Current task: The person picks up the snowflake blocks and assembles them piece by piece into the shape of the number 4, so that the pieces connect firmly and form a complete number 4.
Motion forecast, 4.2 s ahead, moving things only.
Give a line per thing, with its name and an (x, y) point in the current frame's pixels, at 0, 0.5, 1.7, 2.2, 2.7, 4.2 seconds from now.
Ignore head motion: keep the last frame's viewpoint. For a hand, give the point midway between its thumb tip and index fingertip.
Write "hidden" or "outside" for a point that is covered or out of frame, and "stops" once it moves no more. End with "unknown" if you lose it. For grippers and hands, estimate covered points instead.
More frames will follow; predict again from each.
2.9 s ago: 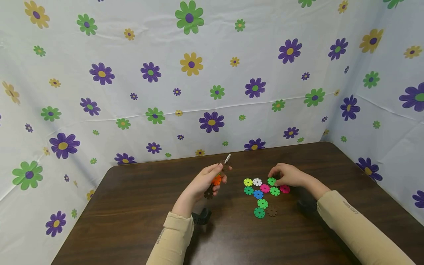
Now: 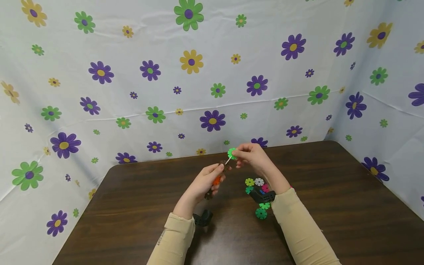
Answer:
chain of brown, orange, green and white snowflake blocks: (217, 180) (219, 189) (201, 150) (200, 150) (203, 151) (203, 152)
light green snowflake block: (232, 154) (242, 169) (228, 159) (212, 176) (209, 180) (207, 182)
left hand: (226, 170) (230, 178) (202, 153) (200, 150) (204, 151) (203, 153)
right hand: (234, 156) (241, 171) (227, 159) (214, 177) (211, 181) (286, 188)

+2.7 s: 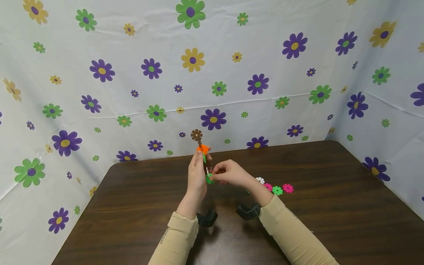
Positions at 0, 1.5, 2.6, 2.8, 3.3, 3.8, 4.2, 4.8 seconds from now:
pink snowflake block: (288, 188) (288, 188) (256, 179) (239, 172) (216, 169) (210, 171) stops
right hand: (211, 180) (287, 187) (255, 180) (239, 173) (216, 168) (211, 170) stops

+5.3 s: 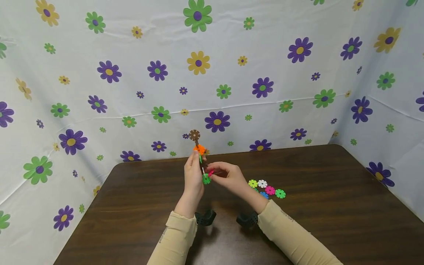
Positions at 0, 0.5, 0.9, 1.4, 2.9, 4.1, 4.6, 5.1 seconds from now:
right hand: (208, 173) (208, 169) (208, 168) (207, 169) (237, 172) (261, 187) stops

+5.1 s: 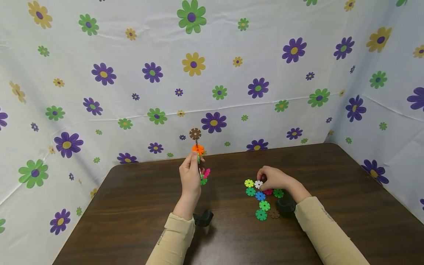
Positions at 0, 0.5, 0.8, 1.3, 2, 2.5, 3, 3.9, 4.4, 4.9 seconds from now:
white snowflake block: (258, 184) (259, 185) (256, 180) (229, 161) (215, 163) (213, 165) (212, 166) (212, 167) stops
right hand: (261, 187) (261, 186) (257, 181) (231, 164) (216, 164) (215, 166) (214, 166) (213, 167) stops

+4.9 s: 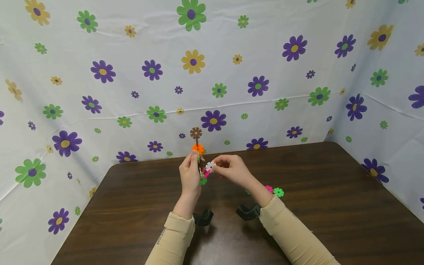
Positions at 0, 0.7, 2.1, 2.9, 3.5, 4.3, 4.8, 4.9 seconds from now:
light green snowflake block: (278, 192) (278, 192) (278, 192) (233, 158) (218, 159) (218, 161) (214, 161) (215, 160)
right hand: (211, 169) (251, 171) (279, 191) (234, 156) (221, 157) (219, 158) (214, 156) (214, 155)

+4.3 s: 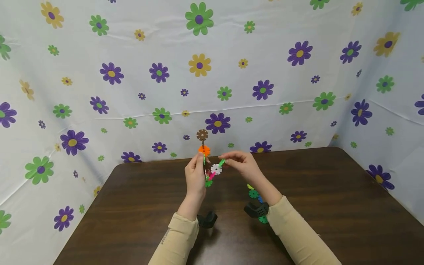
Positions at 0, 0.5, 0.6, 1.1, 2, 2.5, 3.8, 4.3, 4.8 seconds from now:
right hand: (223, 160) (218, 157) (218, 157) (219, 158) (217, 160) (218, 157) (251, 182) (251, 187) (252, 181)

